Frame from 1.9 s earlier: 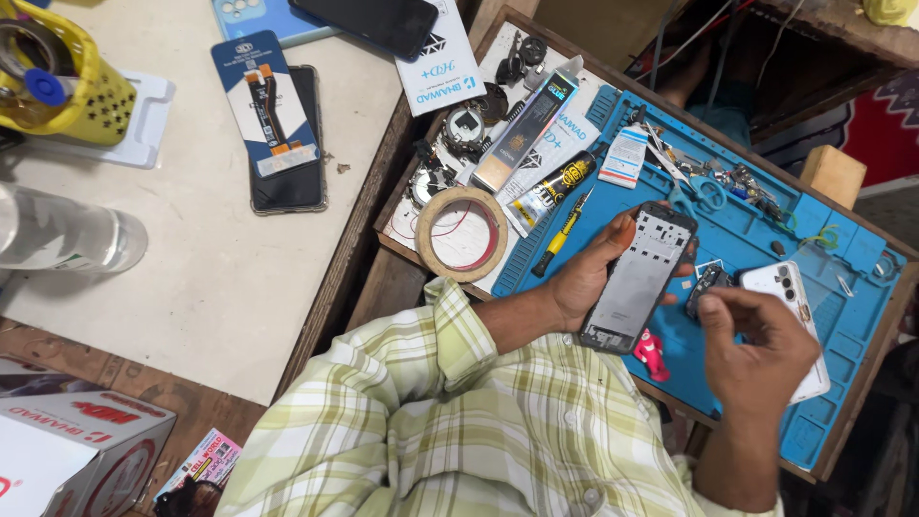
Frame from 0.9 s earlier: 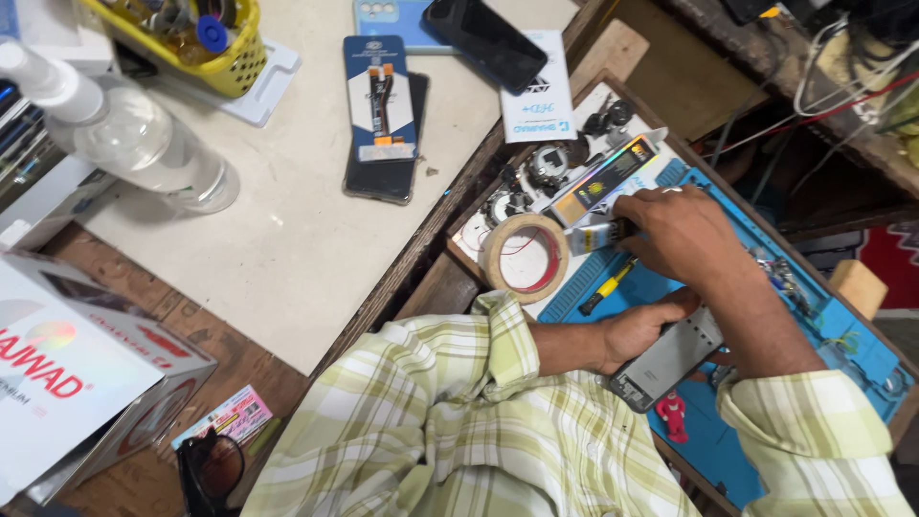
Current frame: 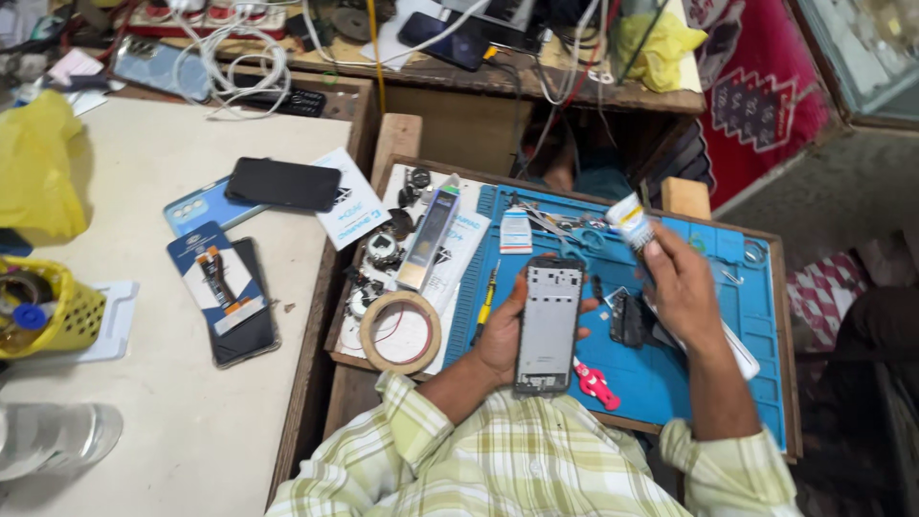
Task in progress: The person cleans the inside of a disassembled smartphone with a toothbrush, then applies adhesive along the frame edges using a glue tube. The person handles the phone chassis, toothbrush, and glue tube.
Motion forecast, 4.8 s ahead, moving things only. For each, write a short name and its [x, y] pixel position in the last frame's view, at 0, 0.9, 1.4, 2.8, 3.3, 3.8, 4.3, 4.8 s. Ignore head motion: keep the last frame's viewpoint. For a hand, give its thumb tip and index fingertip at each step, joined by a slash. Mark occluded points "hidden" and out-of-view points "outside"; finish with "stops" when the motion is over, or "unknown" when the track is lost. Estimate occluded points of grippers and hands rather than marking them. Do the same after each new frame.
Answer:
black and silver phone chassis: [549, 326] [534, 327] [537, 330] [553, 305] [566, 306] [552, 313] [551, 303] [575, 343]
black and yellow glue tube: [640, 238] [606, 323] [592, 336] [620, 310] [633, 304] [621, 313] [611, 310] [643, 338]
left hand: [517, 275]/[561, 260] [504, 271]/[556, 266] [506, 278]/[550, 264] [520, 255]/[571, 258] [535, 262]/[575, 262] [515, 263]/[574, 263] [512, 254]/[577, 267] [562, 293]/[604, 288]
right hand: [638, 245]/[632, 220] [614, 325]/[602, 310] [600, 332]/[590, 323] [617, 321]/[629, 316] [641, 311]/[630, 323] [633, 322]/[645, 323] [681, 301]/[662, 320] [634, 346]/[628, 338]

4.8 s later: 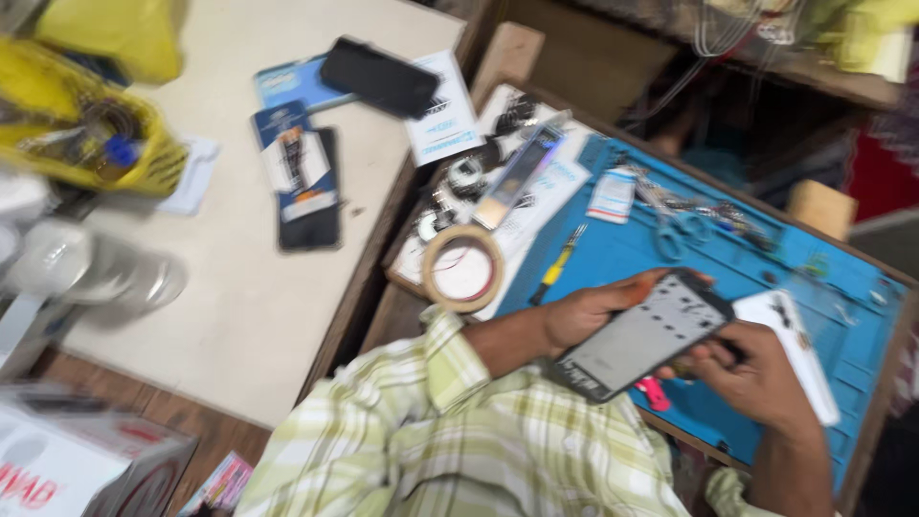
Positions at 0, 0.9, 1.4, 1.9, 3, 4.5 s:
black and silver phone chassis: [642, 336] [635, 297] [631, 309] [635, 312] stops
black and yellow glue tube: [714, 352] [739, 338] [694, 331] [672, 330] [669, 327] [661, 329]
left hand: [647, 280]/[696, 288] [614, 234]/[664, 226] [614, 245]/[667, 233] [604, 239]/[677, 242] [598, 243]/[677, 246] [598, 244]/[678, 247]
right hand: [696, 355]/[692, 345] [809, 362]/[737, 311] [701, 347]/[703, 290] [670, 338]/[690, 293] [668, 340]/[685, 296] [660, 340]/[675, 296]

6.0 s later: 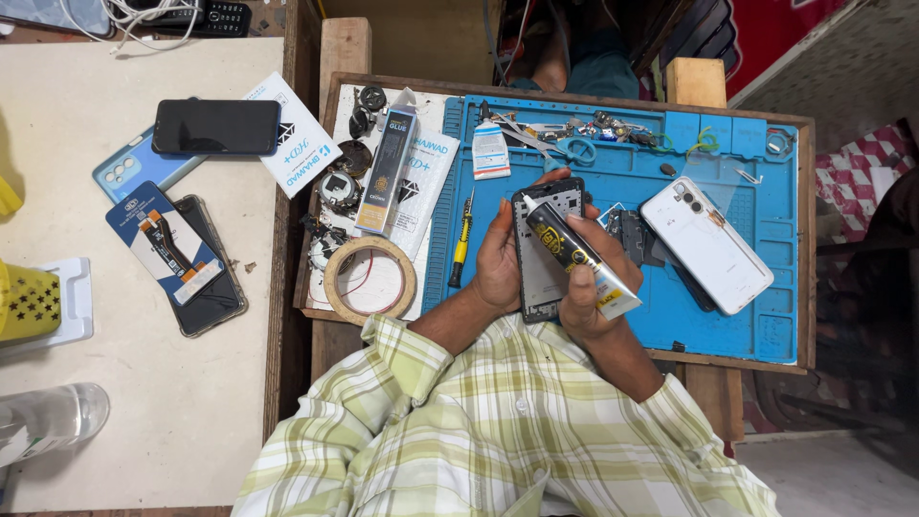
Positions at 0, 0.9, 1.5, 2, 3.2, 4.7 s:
black and silver phone chassis: [553, 251] [553, 251] [553, 251] [551, 252] [543, 244] [531, 226]
black and yellow glue tube: [577, 257] [579, 254] [582, 251] [584, 256] [577, 269] [574, 307]
left hand: [500, 195]/[566, 172] [501, 196]/[565, 174] [504, 192]/[567, 173] [505, 192]/[570, 174] [502, 191]/[560, 165] [485, 181]/[538, 149]
right hand: [581, 267]/[577, 219] [586, 267]/[576, 217] [590, 262]/[577, 213] [588, 262]/[576, 218] [580, 272]/[565, 233] [571, 302]/[557, 272]

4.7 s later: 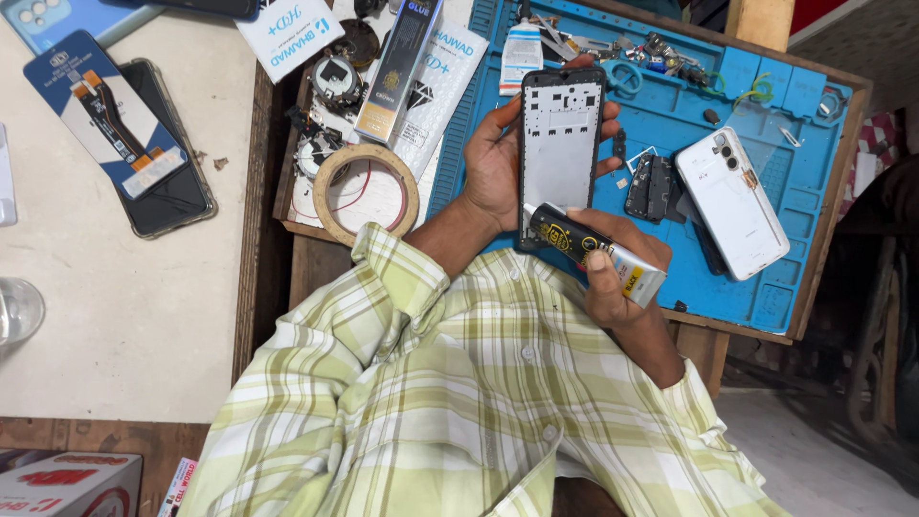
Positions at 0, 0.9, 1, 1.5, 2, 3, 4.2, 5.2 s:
black and silver phone chassis: [559, 158] [560, 156] [563, 158] [566, 175] [566, 189] [567, 190] [566, 176] [563, 162]
black and yellow glue tube: [593, 253] [594, 278] [599, 277] [708, 193] [654, 162] [647, 165] [602, 236] [585, 283]
left hand: [517, 96]/[584, 66] [518, 91]/[586, 69] [520, 94]/[584, 73] [533, 104]/[609, 98] [545, 111]/[624, 102] [546, 116]/[617, 121] [541, 102]/[609, 93] [528, 97]/[595, 78]
right hand: [593, 247]/[580, 213] [596, 275]/[575, 242] [600, 274]/[576, 243] [747, 204]/[694, 167] [664, 158]/[644, 125] [650, 157]/[632, 122] [595, 224]/[582, 197] [578, 273]/[566, 245]

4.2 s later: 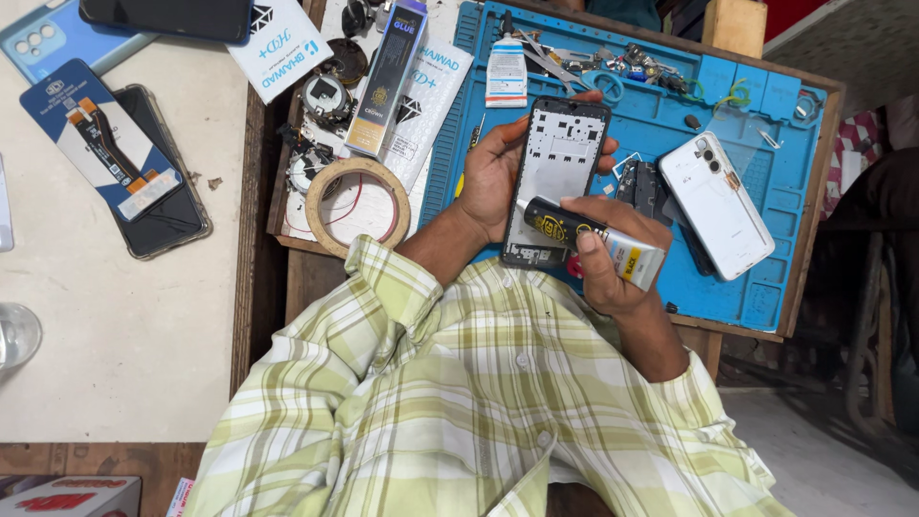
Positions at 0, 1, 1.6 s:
black and silver phone chassis: [554, 184] [551, 170] [537, 158]
black and yellow glue tube: [592, 241] [577, 288] [610, 290]
left hand: [526, 113]/[592, 102] [514, 108]/[578, 88] [484, 100]/[548, 69]
right hand: [584, 230]/[570, 203] [570, 278]/[557, 251] [599, 282]/[592, 254]

